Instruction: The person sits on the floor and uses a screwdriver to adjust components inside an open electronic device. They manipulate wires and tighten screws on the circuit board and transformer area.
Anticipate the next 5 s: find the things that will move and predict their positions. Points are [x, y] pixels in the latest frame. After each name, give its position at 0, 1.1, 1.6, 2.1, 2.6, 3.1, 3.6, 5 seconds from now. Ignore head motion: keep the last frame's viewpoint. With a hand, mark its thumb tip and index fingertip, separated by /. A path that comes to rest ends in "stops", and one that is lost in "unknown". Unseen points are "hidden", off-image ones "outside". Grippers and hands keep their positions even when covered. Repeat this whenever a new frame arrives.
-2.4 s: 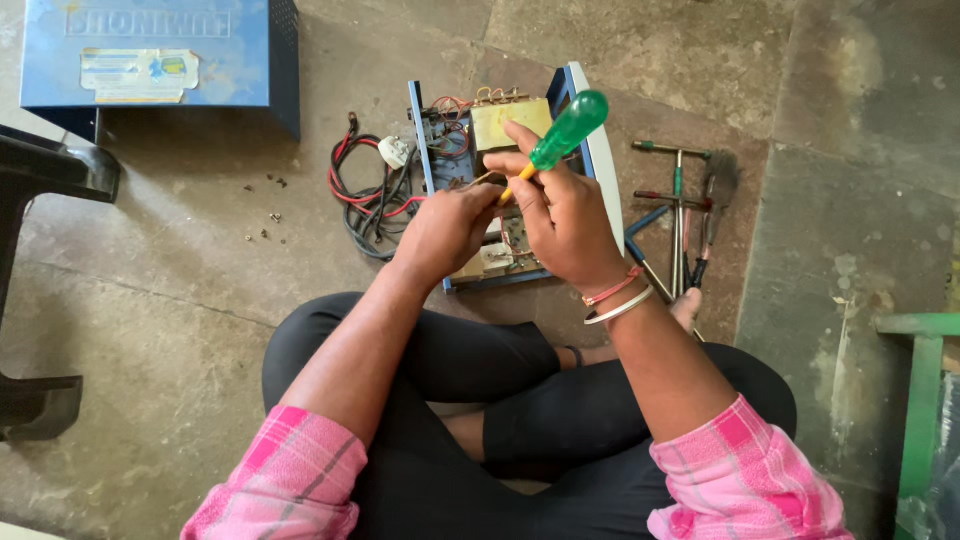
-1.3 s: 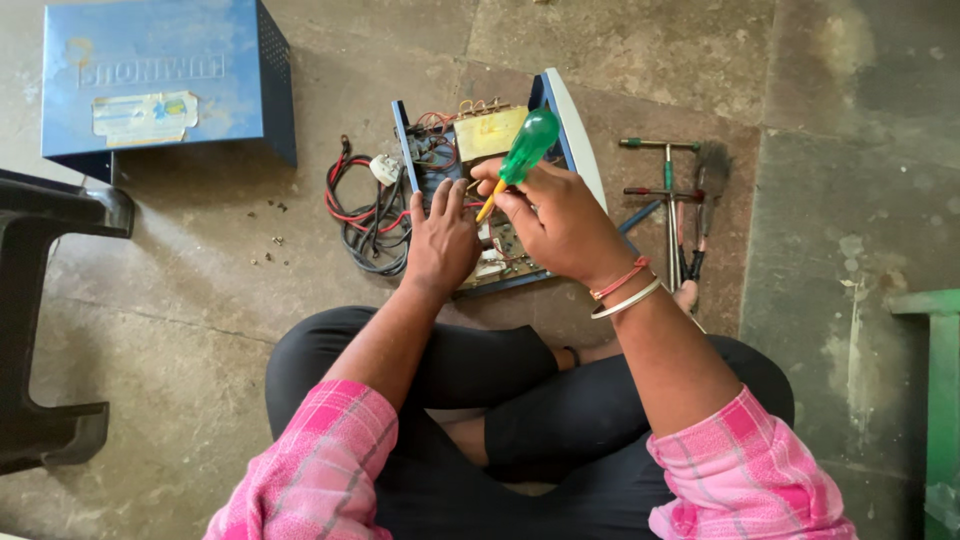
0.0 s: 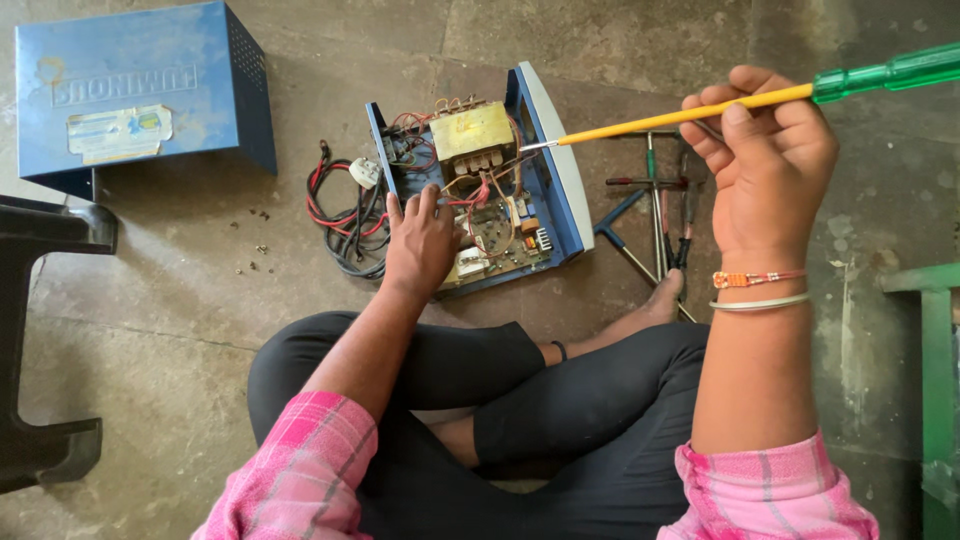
green-handled screwdriver with yellow shaft: [765, 99] [763, 103] [688, 131] [667, 139] [664, 260] [679, 187] [673, 151] [668, 145]
small metal bolt: hidden hidden [457, 180] [285, 128] [246, 213] [216, 278] [193, 330] [193, 330]
left hand: [459, 232]/[447, 211] [446, 227]/[444, 220] [444, 184]/[456, 178] [288, 144]/[301, 128] [168, 264]/[175, 256] [199, 329]/[189, 331] [329, 254]/[319, 236] [457, 242]/[468, 227]
right hand: [731, 106]/[739, 74] [729, 111]/[736, 81] [662, 124]/[642, 124] [641, 138]/[629, 135] [664, 151]/[646, 145] [654, 150]/[644, 150] [647, 140]/[631, 143] [642, 143]/[631, 148]

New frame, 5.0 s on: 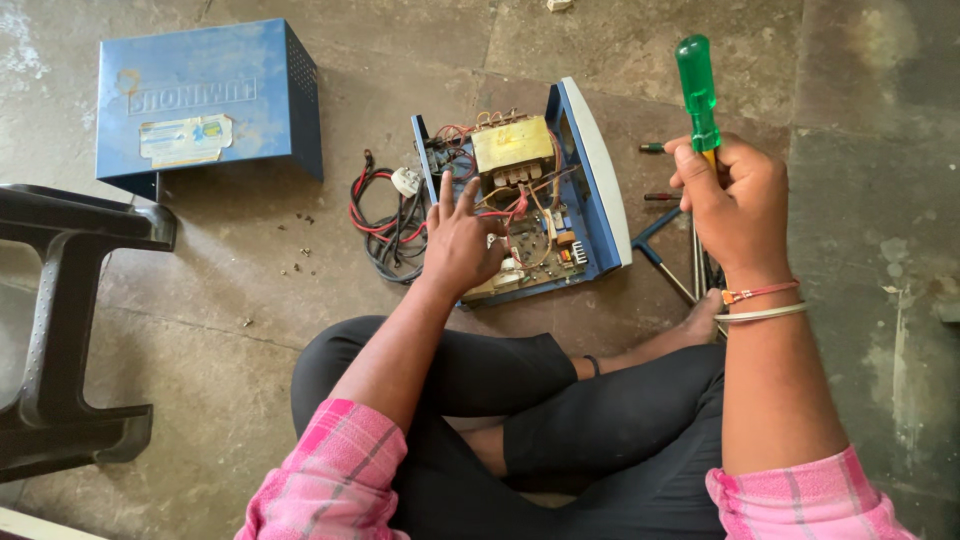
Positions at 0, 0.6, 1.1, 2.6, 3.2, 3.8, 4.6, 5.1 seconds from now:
green-handled screwdriver with yellow shaft: [706, 150] [698, 155] [656, 187] [659, 190] [652, 193] stops
left hand: [494, 246]/[505, 232] [502, 237]/[502, 231] [468, 217]/[482, 218] [500, 215]/[503, 201] [507, 217]/[515, 195] [499, 214]/[509, 195] [477, 201]/[491, 193] [491, 202]/[484, 201]
right hand: [680, 148]/[669, 154] [675, 154]/[665, 157] [643, 200]/[653, 213] [652, 199]/[659, 205] [644, 202]/[650, 206] stops

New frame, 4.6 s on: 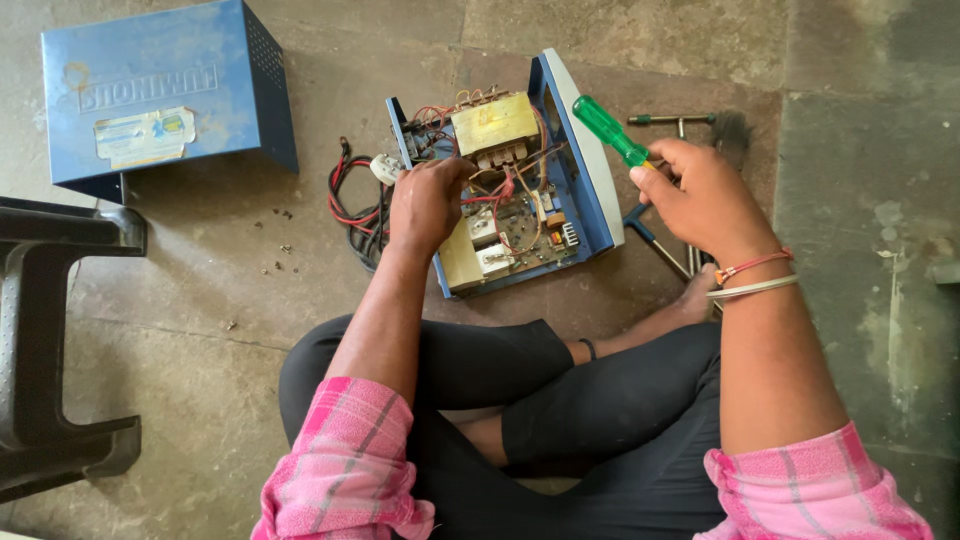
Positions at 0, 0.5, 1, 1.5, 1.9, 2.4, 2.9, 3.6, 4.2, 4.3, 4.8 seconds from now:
green-handled screwdriver with yellow shaft: [642, 162] [639, 163] [640, 167] [630, 178] [630, 175] [635, 175] [640, 175] [642, 177] [646, 179] [650, 176] [696, 153]
left hand: [457, 180]/[471, 171] [472, 181]/[464, 180] [467, 170]/[463, 169] [464, 149]/[461, 137] [467, 149]/[461, 130] [507, 269]/[495, 263] [500, 280]/[492, 269] [503, 260]/[491, 251] [498, 140]/[475, 133] [504, 135]/[483, 126] [650, 339]/[653, 287]
right hand: [635, 173]/[639, 170] [634, 175]/[639, 175] [633, 179]/[641, 179] [623, 189]/[633, 181] [623, 187]/[629, 174] [630, 183]/[637, 179] [635, 183]/[640, 178] [637, 183]/[645, 181] [640, 186]/[648, 183] [642, 183]/[651, 185] [688, 165]/[692, 172]

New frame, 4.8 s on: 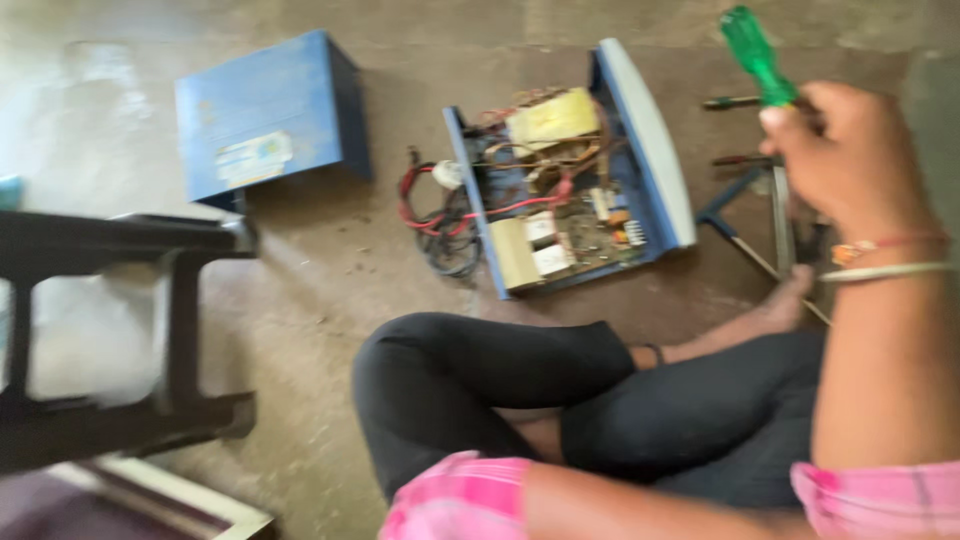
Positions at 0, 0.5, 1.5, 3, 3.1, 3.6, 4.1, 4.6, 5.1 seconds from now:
green-handled screwdriver with yellow shaft: [785, 105] [795, 85] [768, 143] [704, 257] stops
left hand: [711, 320]/[712, 262] [717, 374]/[721, 322] [494, 207]/[480, 204] [518, 257]/[507, 209] [516, 254]/[505, 209] [524, 257]/[503, 211] stops
right hand: [775, 120]/[782, 128] [784, 94]/[787, 85] [753, 155]/[772, 160] [583, 244]/[580, 248] [584, 245]/[581, 245] [575, 252]/[584, 250] [582, 253]/[573, 253] [585, 243]/[575, 246] [587, 206]/[595, 208]

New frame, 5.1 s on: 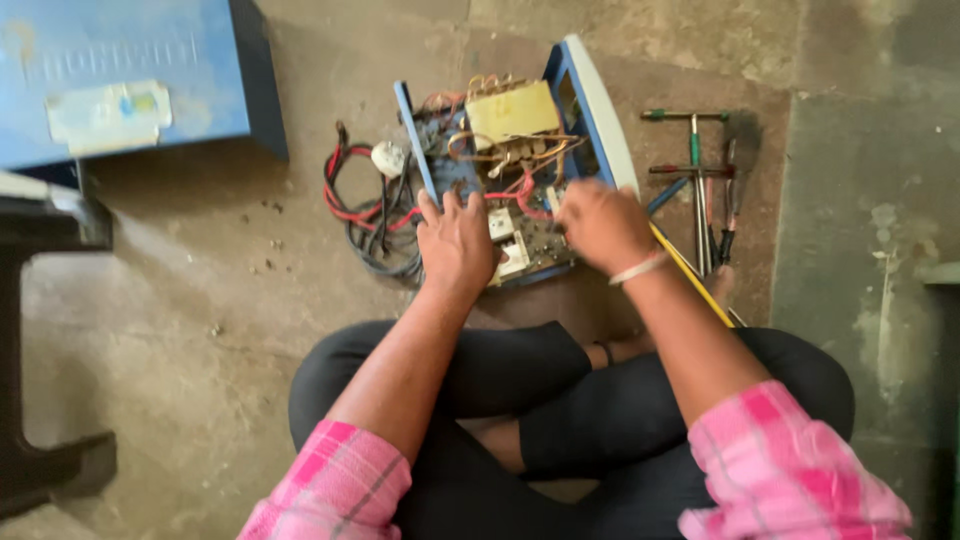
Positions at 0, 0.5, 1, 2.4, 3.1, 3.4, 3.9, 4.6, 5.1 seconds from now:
left hand: [500, 253]/[475, 204] [500, 239]/[484, 208] [477, 200]/[469, 184] [472, 227]/[470, 196] [469, 232]/[467, 205] [470, 240]/[472, 205] [492, 252]/[475, 201] [496, 252]/[479, 208] [490, 254]/[478, 213]
right hand: [565, 199]/[573, 200] [565, 202]/[575, 198] [562, 284]/[575, 279] [565, 167]/[567, 168] [559, 169]/[559, 171] [567, 164]/[558, 169] [570, 169]/[565, 178] stops

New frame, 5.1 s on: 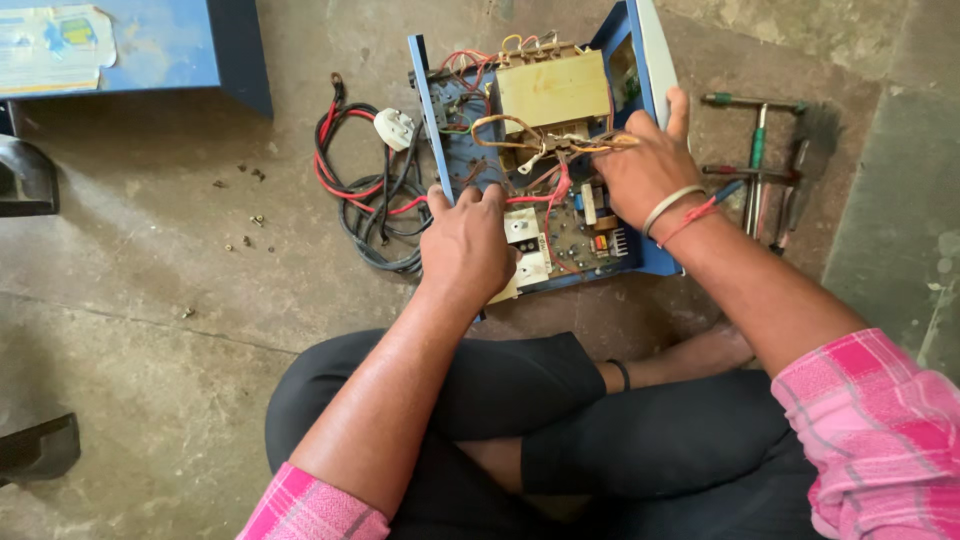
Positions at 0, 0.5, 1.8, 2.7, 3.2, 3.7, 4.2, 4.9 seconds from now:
open blue inverter chassis: [552, 150] [552, 150] [547, 165] [550, 173] [546, 170] [549, 178] [538, 176] [548, 183]
left hand: [506, 255]/[499, 207] [485, 234]/[496, 212] [460, 223]/[437, 225] [481, 262]/[442, 219] [469, 273]/[431, 214] [469, 277]/[432, 207] [462, 280]/[413, 217] [464, 292]/[424, 237]
right hand: [616, 166]/[605, 172] [613, 175]/[607, 182] [592, 175]/[598, 184] [589, 201]/[585, 200] [586, 208]/[588, 212] [589, 211]/[582, 206] [576, 211]/[583, 214] [600, 232]/[592, 215]

